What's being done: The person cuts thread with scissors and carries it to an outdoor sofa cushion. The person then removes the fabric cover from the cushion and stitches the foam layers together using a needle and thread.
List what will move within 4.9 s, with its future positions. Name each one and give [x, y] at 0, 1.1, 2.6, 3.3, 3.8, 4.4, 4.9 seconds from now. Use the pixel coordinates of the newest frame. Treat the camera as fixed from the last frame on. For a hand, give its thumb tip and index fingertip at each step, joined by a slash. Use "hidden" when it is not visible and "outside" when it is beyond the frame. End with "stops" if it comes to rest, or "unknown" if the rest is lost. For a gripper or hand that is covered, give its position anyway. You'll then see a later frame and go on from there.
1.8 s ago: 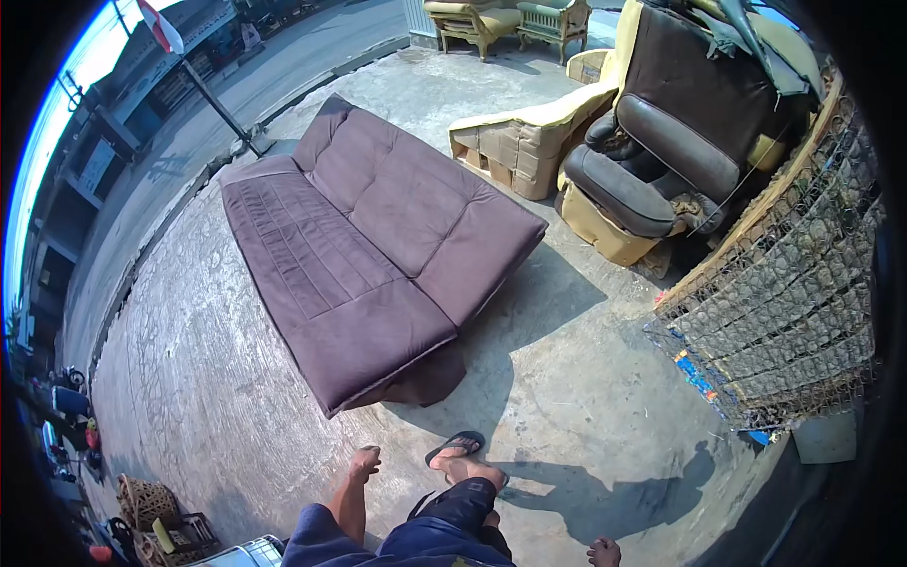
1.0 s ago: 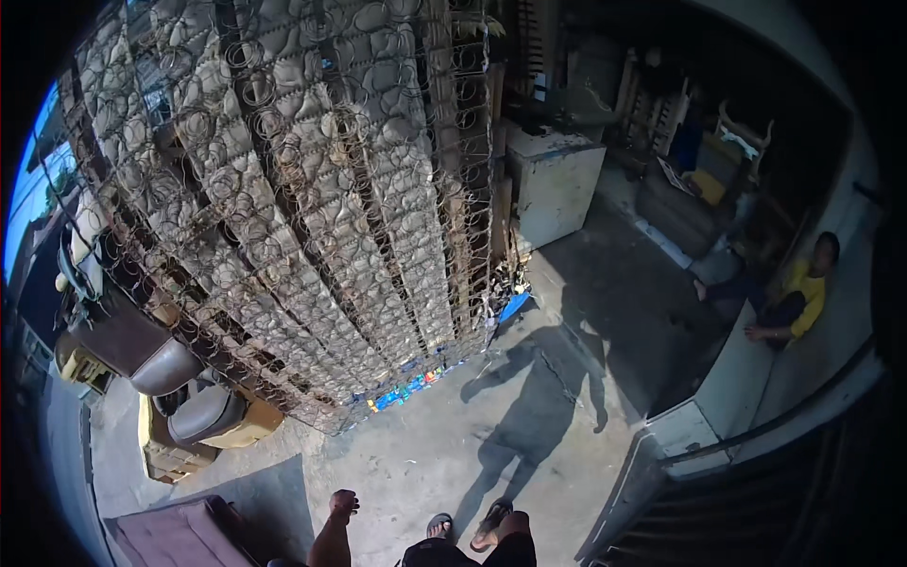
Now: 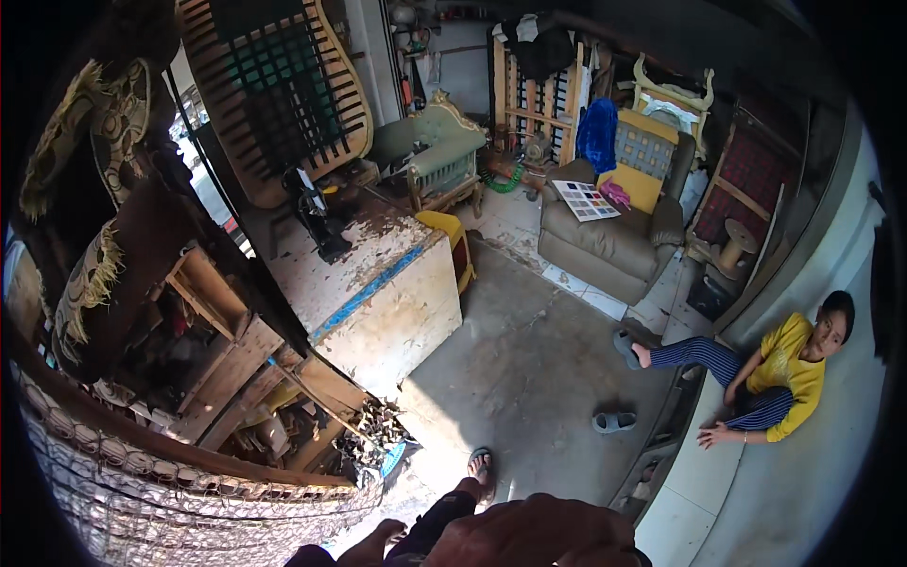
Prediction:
left hand: [404, 522]/[408, 524] [422, 317]/[427, 329] [458, 241]/[457, 253] [469, 160]/[470, 161] [460, 128]/[446, 125] [473, 155]/[462, 161] [471, 152]/[461, 159]
right hand: [631, 566]/outside [585, 258]/[579, 260] [540, 239]/[541, 245] [529, 171]/[528, 175] [496, 170]/[495, 173] [472, 182]/[469, 183] [471, 169]/[475, 172]

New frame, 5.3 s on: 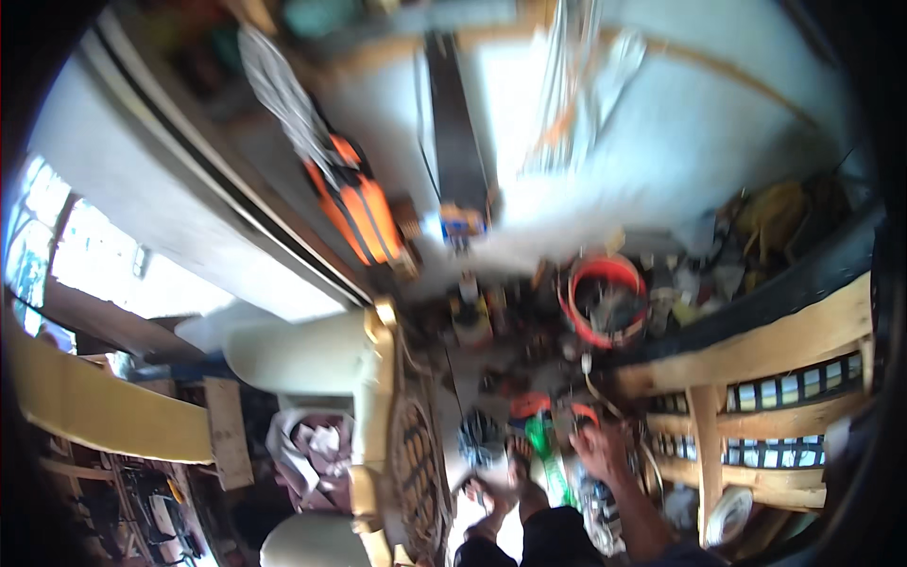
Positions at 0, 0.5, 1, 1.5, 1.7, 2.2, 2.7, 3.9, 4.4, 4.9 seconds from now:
orange-handled scissors: [550, 408] [459, 503] [415, 558] outside outside [497, 524] outside outside outside [422, 513]
needle with orange thread: hidden hidden hidden outside [712, 29] [589, 513] outside outside outside hidden
left hand: [417, 555]/[379, 547] [386, 547]/[394, 487] [329, 547]/[361, 549] outside outside/[409, 563] [516, 523]/[517, 494] outside outside outside [458, 496]/[441, 493]
right hand: [572, 439]/[583, 445] [580, 537]/[605, 528] outside outside/[562, 5] outside [536, 517]/[530, 501] [555, 537]/[528, 522] [721, 175]/[710, 181] [701, 108]/[687, 112] [781, 70]/[747, 75]

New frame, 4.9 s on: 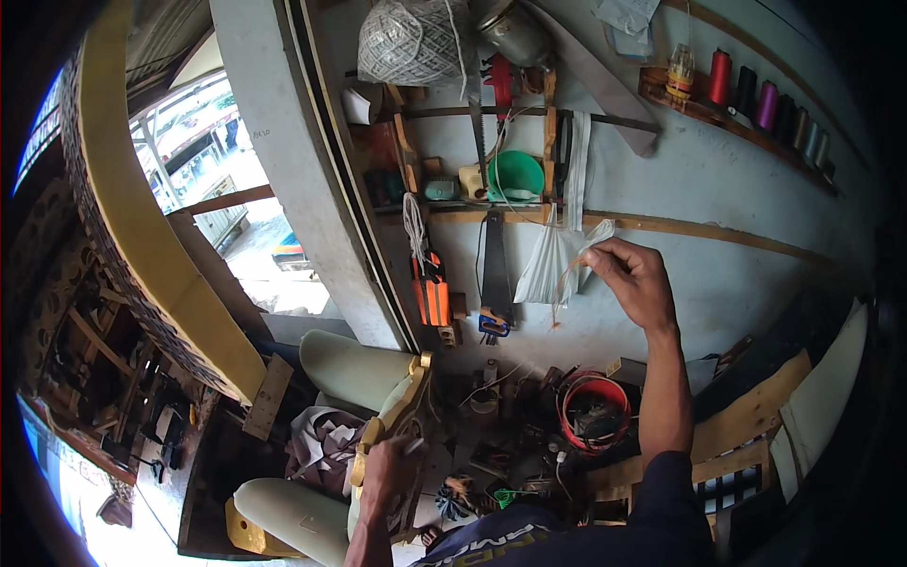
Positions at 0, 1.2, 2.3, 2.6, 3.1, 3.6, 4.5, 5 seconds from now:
orange-handled scissors: [401, 454] hidden [335, 405] [323, 425] [371, 439] [409, 436] [405, 440] [400, 439]
needle with orange thread: [561, 291] [433, 396] [404, 426] [398, 415] [415, 405] [431, 421] [425, 422] [418, 424]
left hand: [426, 449]/[417, 449] [429, 389]/[426, 383] [362, 375]/[360, 371] [324, 385]/[326, 383] [377, 404]/[358, 387] [435, 409]/[434, 396] [406, 412]/[409, 414] [414, 411]/[414, 415]
right hand: [588, 255]/[584, 258] [439, 335]/[437, 314] [419, 419]/[421, 415] [457, 394]/[459, 396] [457, 387]/[454, 394] [445, 398]/[443, 403] [438, 394]/[437, 387] [425, 410]/[423, 398]

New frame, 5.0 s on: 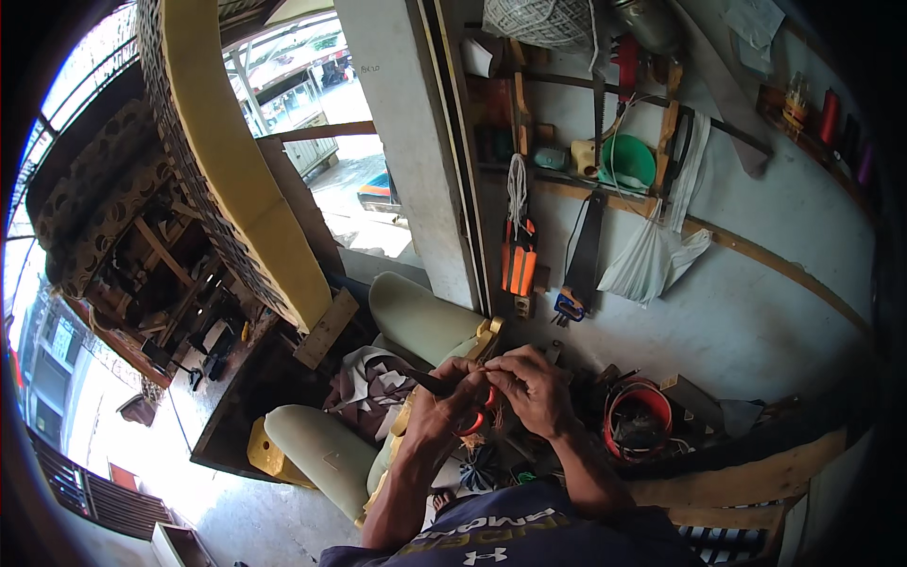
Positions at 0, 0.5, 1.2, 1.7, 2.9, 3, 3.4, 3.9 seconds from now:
orange-handled scissors: [459, 400] [460, 422] [422, 420] [408, 410] [419, 474] [423, 477] [443, 487] [388, 503]
needle with orange thread: [489, 390] [497, 405] [445, 391] [416, 380] [487, 455] [487, 457] [479, 463] [428, 486]
left hand: [481, 375]/[480, 379] [490, 404]/[487, 408] [433, 392]/[433, 400] [408, 375]/[411, 382] [419, 442]/[423, 457] [429, 448]/[431, 464] [465, 473]/[458, 482] [408, 484]/[407, 492]
right hand: [492, 376]/[494, 363] [517, 377]/[516, 378] [473, 375]/[466, 366] [440, 440]/[437, 422] [530, 478]/[529, 482] [527, 478]/[525, 481] [482, 478]/[470, 467] [449, 487]/[444, 488]

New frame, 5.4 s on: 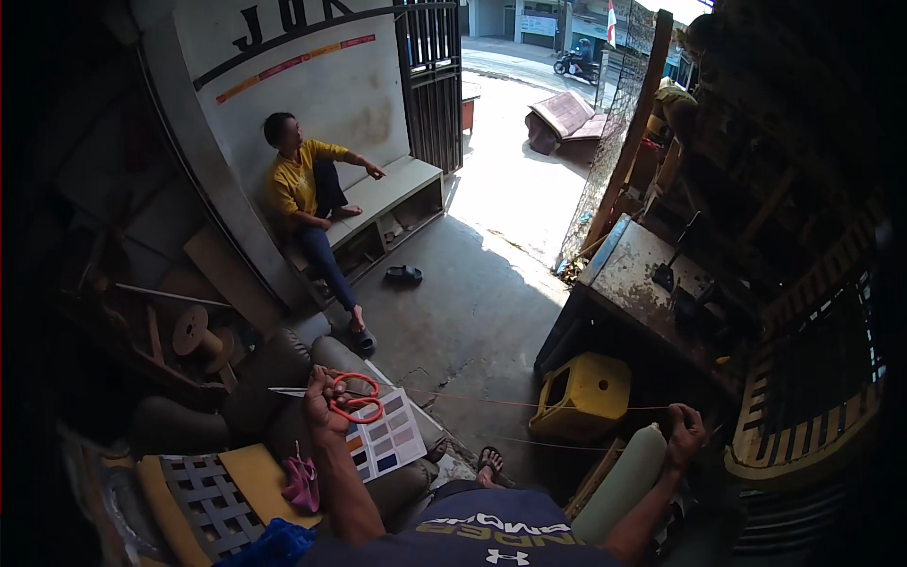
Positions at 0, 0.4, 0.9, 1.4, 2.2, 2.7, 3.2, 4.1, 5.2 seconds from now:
orange-handled scissors: [337, 395] [308, 351] [364, 240] [382, 213] [423, 162] [481, 91] [457, 72] [441, 112] [540, 102]
needle with orange thread: [510, 404] [526, 353] [530, 274] [510, 248] [505, 154] [502, 115] [488, 105] [516, 110] [566, 112]
left hand: [312, 365]/[319, 371] [279, 326]/[292, 335] [356, 210]/[364, 217] [375, 184]/[384, 188] [421, 141]/[425, 144] [486, 73]/[487, 77] [460, 53]/[461, 57] [434, 101]/[440, 102] [544, 98]/[544, 99]
right hand: [673, 408]/[674, 408] [681, 348]/[683, 350] [646, 303]/[645, 319] [611, 290]/[612, 296] [607, 258]/[611, 261] [516, 146]/[517, 147] [500, 143]/[501, 146] [582, 123]/[581, 126] [600, 127]/[599, 131]

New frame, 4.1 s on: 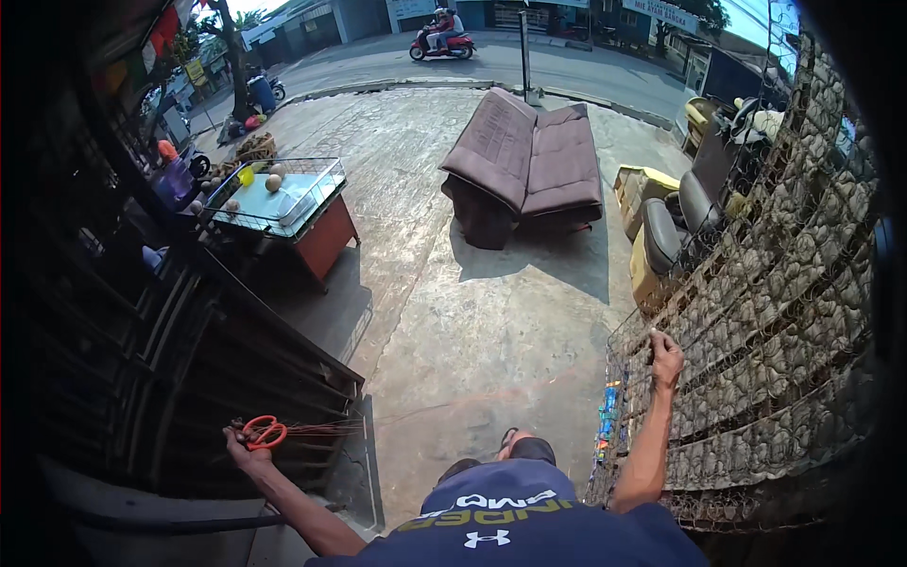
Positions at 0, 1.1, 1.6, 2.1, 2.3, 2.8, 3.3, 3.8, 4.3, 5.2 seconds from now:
orange-handled scissors: [254, 434] [478, 182] [531, 247] [565, 292] [567, 283] [558, 257] stops
needle with orange thread: [453, 404] [555, 199] [570, 235] [602, 258] [600, 262] [574, 230] [569, 217] [573, 233] [567, 219] [558, 217]
purple sofa cushion: [492, 146] [492, 146] [492, 146] [492, 146] [492, 146] [492, 146] [492, 146] [492, 146] [492, 146] [479, 170]
left hand: [220, 428]/[233, 436] [487, 160]/[489, 164] [622, 234]/[619, 237] [570, 284]/[570, 283] [570, 282]/[574, 276] [571, 229]/[575, 232] [555, 215]/[556, 218] [559, 234]/[560, 235] [531, 218]/[533, 217] [425, 179]/[425, 179]
right hand: [655, 332]/[650, 333] [643, 232]/[642, 241] [607, 287]/[605, 293] [602, 257]/[602, 259] [605, 259]/[605, 261] [573, 230]/[575, 230] [586, 216]/[588, 217] [583, 229]/[590, 228] [573, 223]/[571, 217] [561, 219]/[560, 212]

